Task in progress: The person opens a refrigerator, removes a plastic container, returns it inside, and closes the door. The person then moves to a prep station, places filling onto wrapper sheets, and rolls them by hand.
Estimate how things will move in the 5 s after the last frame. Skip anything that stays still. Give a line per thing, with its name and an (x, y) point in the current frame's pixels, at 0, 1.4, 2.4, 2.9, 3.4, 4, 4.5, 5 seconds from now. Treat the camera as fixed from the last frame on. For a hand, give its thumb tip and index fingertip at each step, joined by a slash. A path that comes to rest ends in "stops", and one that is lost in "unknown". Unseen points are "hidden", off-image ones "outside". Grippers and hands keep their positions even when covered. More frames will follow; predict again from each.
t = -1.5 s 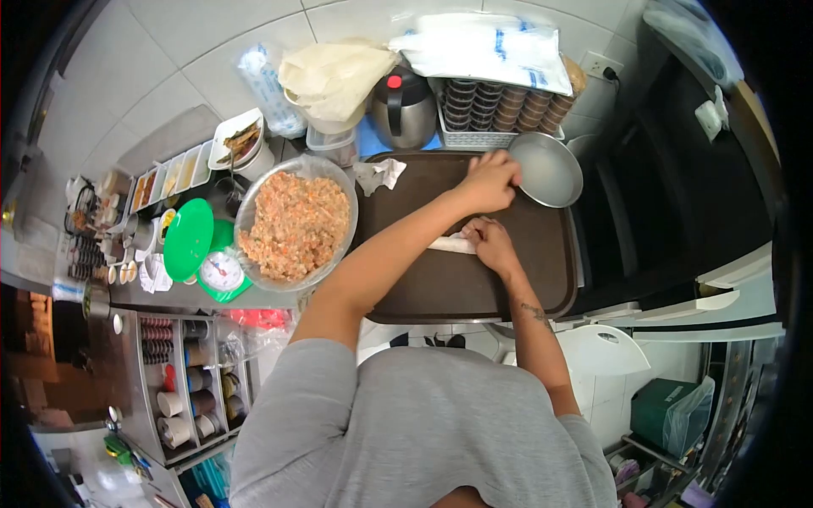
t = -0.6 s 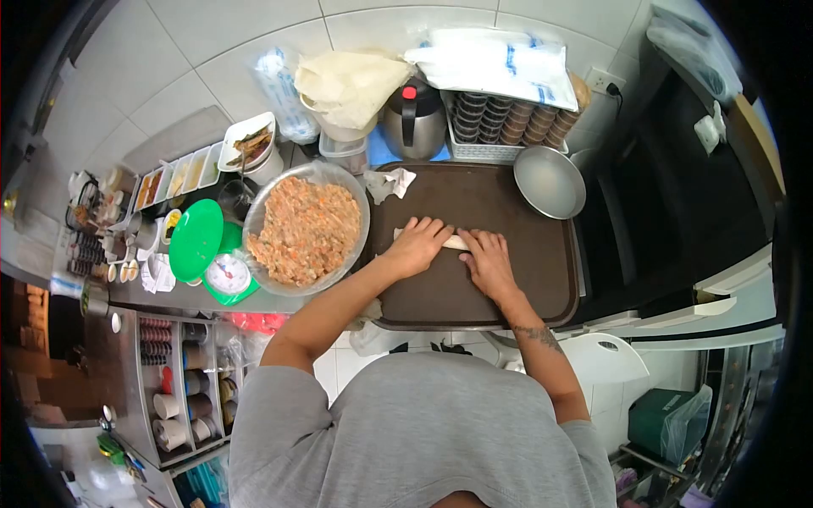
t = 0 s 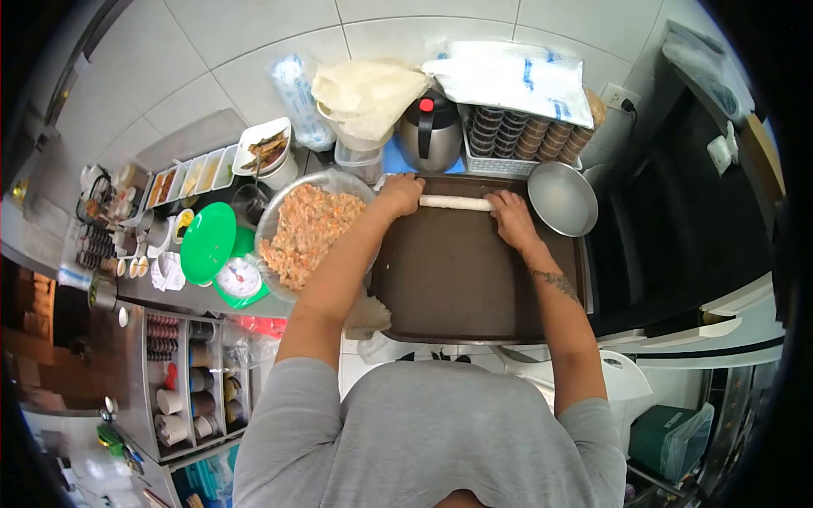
round translucent wrapper sheet: hidden hidden hidden hidden hidden hidden (381, 352) (400, 336)
crumpled white paper scrap: (381, 183) (397, 191) stops
left hand: (411, 198)/(422, 184) (367, 326)/(373, 312) (382, 318)/(387, 313) (373, 313)/(379, 307) (376, 309)/(380, 301) (368, 350)/(375, 341) (363, 355)/(366, 353) (403, 280)/(406, 279)
right hand: (495, 213)/(487, 194) (497, 206)/(481, 185) (391, 336)/(390, 325) (392, 318)/(390, 306) (380, 323)/(388, 308) (388, 328)/(391, 316) (398, 353)/(397, 341) (453, 340)/(462, 309)

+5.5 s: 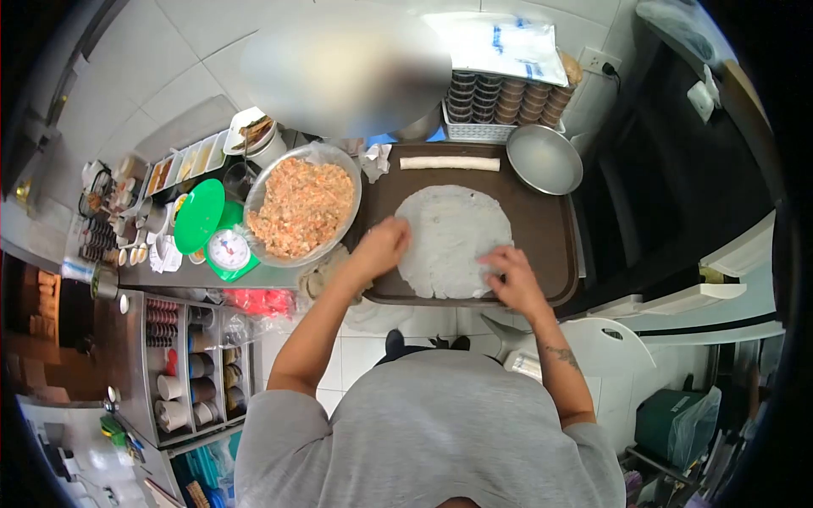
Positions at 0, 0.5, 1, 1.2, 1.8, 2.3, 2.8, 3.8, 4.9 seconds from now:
left hand: (406, 242)/(404, 232) (385, 224)/(389, 219) (419, 177)/(420, 172) (407, 198)/(406, 191) (530, 161)/(534, 156) (536, 139)/(535, 133) (445, 193)/(449, 188) (503, 211)/(508, 209) (325, 265)/(321, 241)
right hand: (495, 276)/(489, 257) (506, 257)/(498, 239) (487, 226)/(481, 212) (507, 219)/(507, 202) (515, 227)/(519, 208) (503, 222)/(509, 215) (497, 221)/(516, 201) (503, 250)/(518, 249) (513, 257)/(511, 244)

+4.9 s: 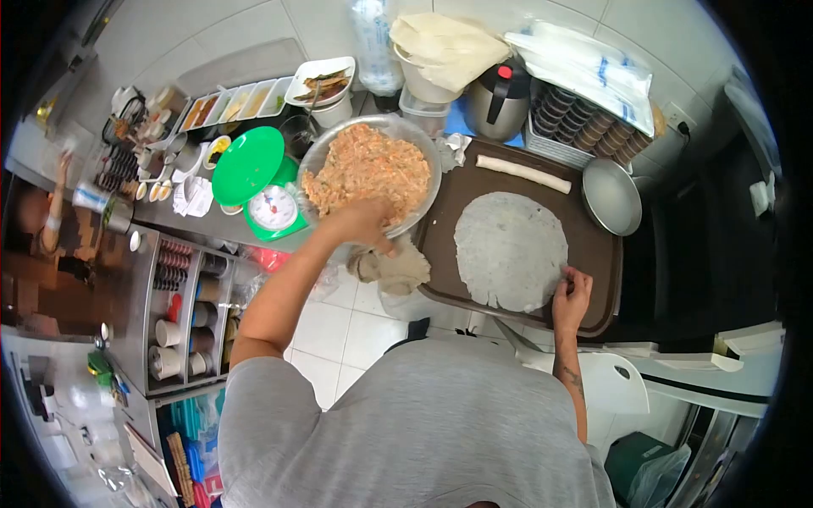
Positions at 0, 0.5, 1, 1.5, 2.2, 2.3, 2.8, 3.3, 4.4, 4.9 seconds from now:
portion of minced filling: (368, 224) (270, 147) (245, 167) (251, 164) (527, 231) (529, 255) (519, 250) stops
left hand: (387, 250)/(385, 222) (277, 136)/(282, 135) (238, 150)/(230, 146) (255, 168)/(247, 152) (514, 240)/(535, 223) (523, 256)/(540, 243) (510, 248)/(518, 241) (466, 203)/(467, 198) (502, 245)/(514, 235) (506, 240)/(516, 228)
right hand: (565, 283)/(566, 269) (565, 281)/(565, 270) (565, 283)/(565, 271) (568, 285)/(568, 272) (550, 298)/(554, 285) (555, 297)/(559, 285) (522, 269)/(531, 249) (529, 265)/(535, 254) (528, 268)/(538, 249) (524, 258)/(534, 238)

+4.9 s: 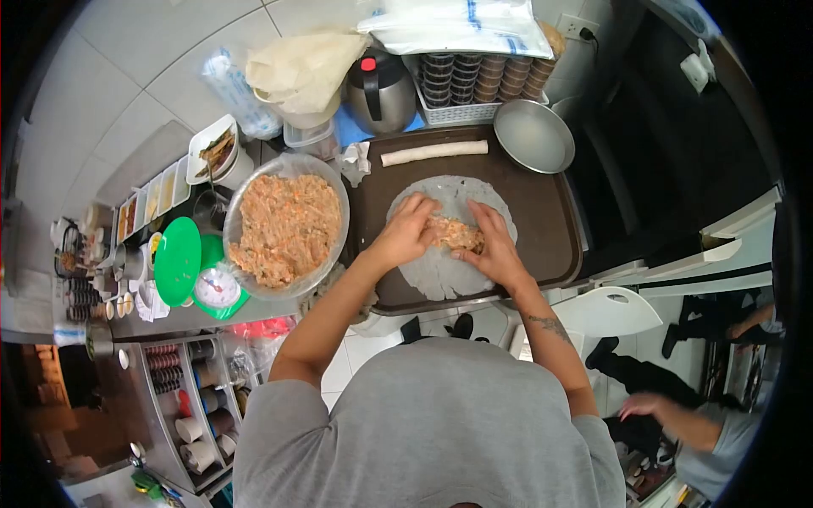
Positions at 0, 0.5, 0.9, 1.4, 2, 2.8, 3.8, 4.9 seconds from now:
cream wrapper sheet: hidden hidden hidden hidden hidden (303, 62) (262, 21) outside
left hand: (436, 230)/(442, 214) (434, 251)/(439, 226) (423, 242)/(430, 223) (440, 238)/(446, 228) (426, 235)/(431, 210) (262, 34)/(261, 30) outside (288, 31)/(293, 21)
right hand: (462, 240)/(464, 217) (463, 252)/(463, 225) (484, 253)/(483, 226) (453, 246)/(454, 227) (475, 253)/(475, 222) (466, 246)/(464, 223) (305, 52)/outside outside

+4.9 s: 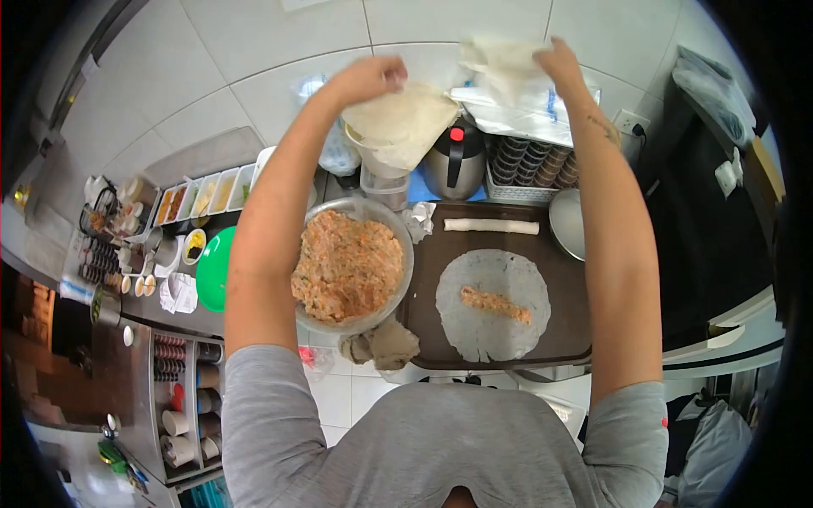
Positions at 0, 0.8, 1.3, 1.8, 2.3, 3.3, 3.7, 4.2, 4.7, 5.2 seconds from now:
cream wrapper sheet: (504, 67) (521, 85) stops
thin ragged wrapper sheet: (400, 121) (401, 104) (381, 86) (510, 61) (483, 88) (383, 121) (443, 133) (475, 157) (466, 163) (489, 184)
folded cream wrapper sheet: hidden hidden hidden (395, 115) (392, 98) (410, 228) (487, 299) stops
left hand: (396, 82)/(401, 72) (393, 72)/(390, 71) (379, 16)/(382, 24) (405, 74)/(400, 65) (369, 37)/(370, 37) (322, 61)/(330, 60) (372, 83)/(377, 72) (445, 106)/(442, 100) (454, 118)/(450, 105) (497, 128)/(486, 116)
right hand: (539, 48)/(551, 36) (427, 105)/(427, 73) (407, 56)/(413, 33) (535, 5)/(526, 12) (495, 13)/(493, 26) (420, 76)/(416, 75) (472, 71)/(463, 71) (504, 138)/(493, 123) (482, 123)/(473, 116) (499, 101)/(484, 117)

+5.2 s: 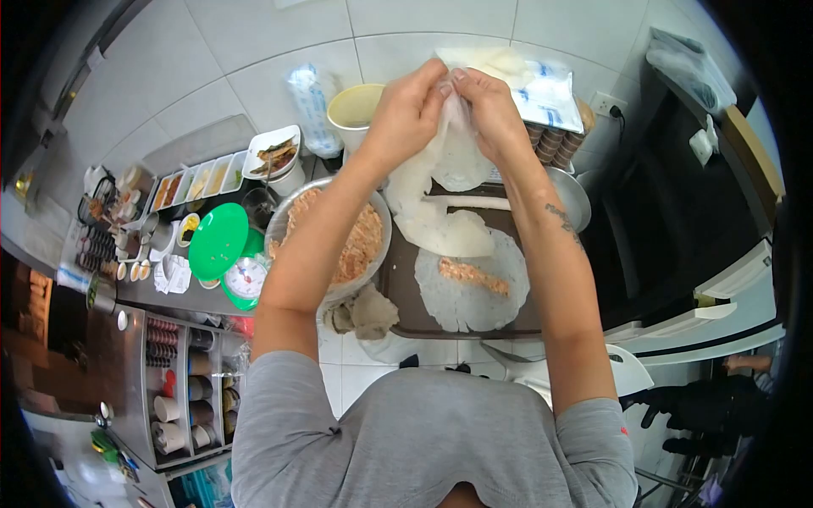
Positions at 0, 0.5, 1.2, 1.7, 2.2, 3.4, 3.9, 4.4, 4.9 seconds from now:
thin ragged wrapper sheet: (451, 146) (447, 163) (475, 151) (448, 200) (540, 187) (538, 259) (533, 258) (517, 259) (498, 255)
folded cream wrapper sheet: (447, 231) (447, 231) (447, 231) (447, 231) (447, 231) (408, 97) (396, 117) stops
torn wrapper piece: hidden hidden hidden hidden (418, 207) (340, 95) (332, 202) (340, 230) (365, 123)
left hand: (450, 92)/(441, 84) (442, 103)/(430, 89) (443, 175)/(439, 163) (443, 186)/(440, 178) (431, 203)/(419, 178) (418, 134)/(427, 109) (402, 211)/(408, 199) (319, 225)/(321, 202) (345, 112)/(341, 91)
right hand: (456, 73)/(444, 89) (443, 122)/(442, 127) (472, 125)/(455, 141) (454, 186)/(448, 183) (540, 170)/(525, 171) (539, 263)/(535, 246) (530, 263)/(526, 247) (516, 263)/(513, 248) (497, 258)/(494, 245)

